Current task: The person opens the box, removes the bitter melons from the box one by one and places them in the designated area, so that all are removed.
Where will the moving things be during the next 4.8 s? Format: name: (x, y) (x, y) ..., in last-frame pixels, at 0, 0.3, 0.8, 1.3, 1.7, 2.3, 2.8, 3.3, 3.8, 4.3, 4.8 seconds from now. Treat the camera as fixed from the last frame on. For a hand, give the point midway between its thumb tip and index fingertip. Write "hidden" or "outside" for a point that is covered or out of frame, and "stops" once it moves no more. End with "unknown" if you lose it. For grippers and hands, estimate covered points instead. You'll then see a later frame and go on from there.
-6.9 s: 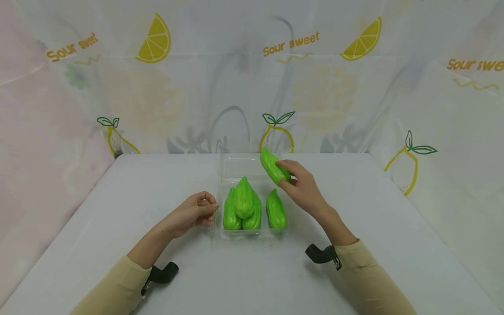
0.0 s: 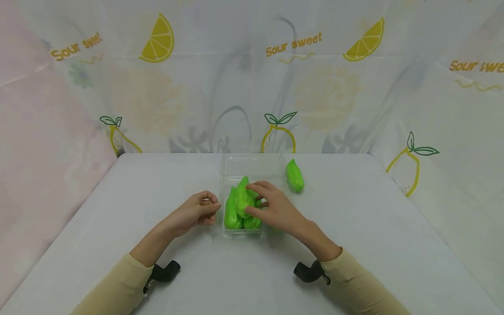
green bitter melon: (245, 197) (244, 197) (243, 195) (244, 195) (243, 195) (245, 190) (254, 179) (263, 174) (273, 168) (286, 164) (297, 163)
right hand: (240, 199) (238, 201) (237, 205) (236, 207) (239, 205) (245, 199) (254, 190) (262, 182) (272, 176) (285, 171) (295, 168)

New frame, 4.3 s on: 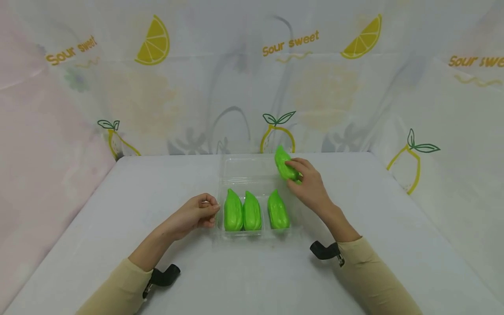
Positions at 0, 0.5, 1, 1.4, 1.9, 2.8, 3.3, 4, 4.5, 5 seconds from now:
green bitter melon: (285, 164) (297, 163) (304, 164) (308, 166) (310, 171) stops
right hand: (284, 171) (294, 168) (302, 169) (306, 172) (308, 175) (308, 177) (308, 177) (310, 175) (308, 172) (299, 174)

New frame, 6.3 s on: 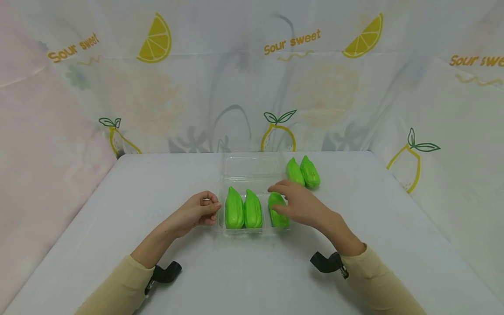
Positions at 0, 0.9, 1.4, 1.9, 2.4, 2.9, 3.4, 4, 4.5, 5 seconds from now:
green bitter melon: (278, 209) (275, 207) (274, 206) (274, 206) (272, 204) (271, 203) (271, 202) (275, 195) (280, 185) (293, 170)
right hand: (267, 200) (267, 209) (265, 213) (264, 211) (267, 208) (267, 206) (269, 205) (272, 197) (278, 186) (291, 172)

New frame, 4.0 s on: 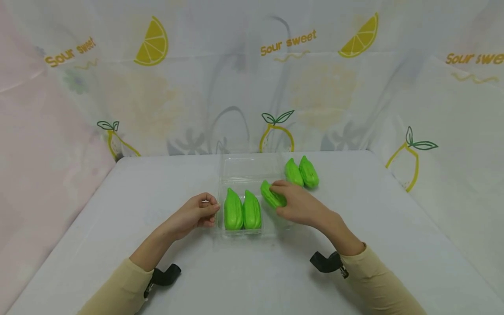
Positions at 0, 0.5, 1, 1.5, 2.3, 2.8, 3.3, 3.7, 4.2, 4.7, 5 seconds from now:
green bitter melon: (273, 196) (279, 185) (291, 170) (302, 166) (319, 163) (324, 165) (326, 169) stops
right hand: (270, 198) (276, 187) (289, 172) (299, 167) (317, 165) (321, 167) (322, 171) (321, 173) (320, 173) (322, 173) (323, 170)

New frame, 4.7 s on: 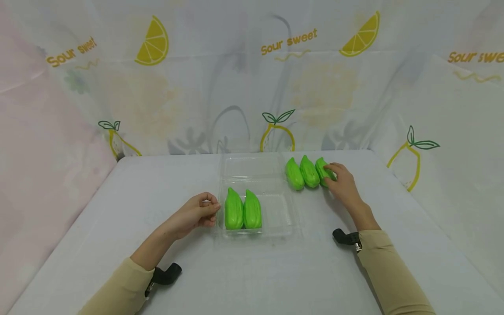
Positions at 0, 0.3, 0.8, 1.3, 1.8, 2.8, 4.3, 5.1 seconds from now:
right hand: (323, 172) (323, 170) (316, 167) (302, 168) (286, 174) (260, 196) (245, 211) (249, 207)

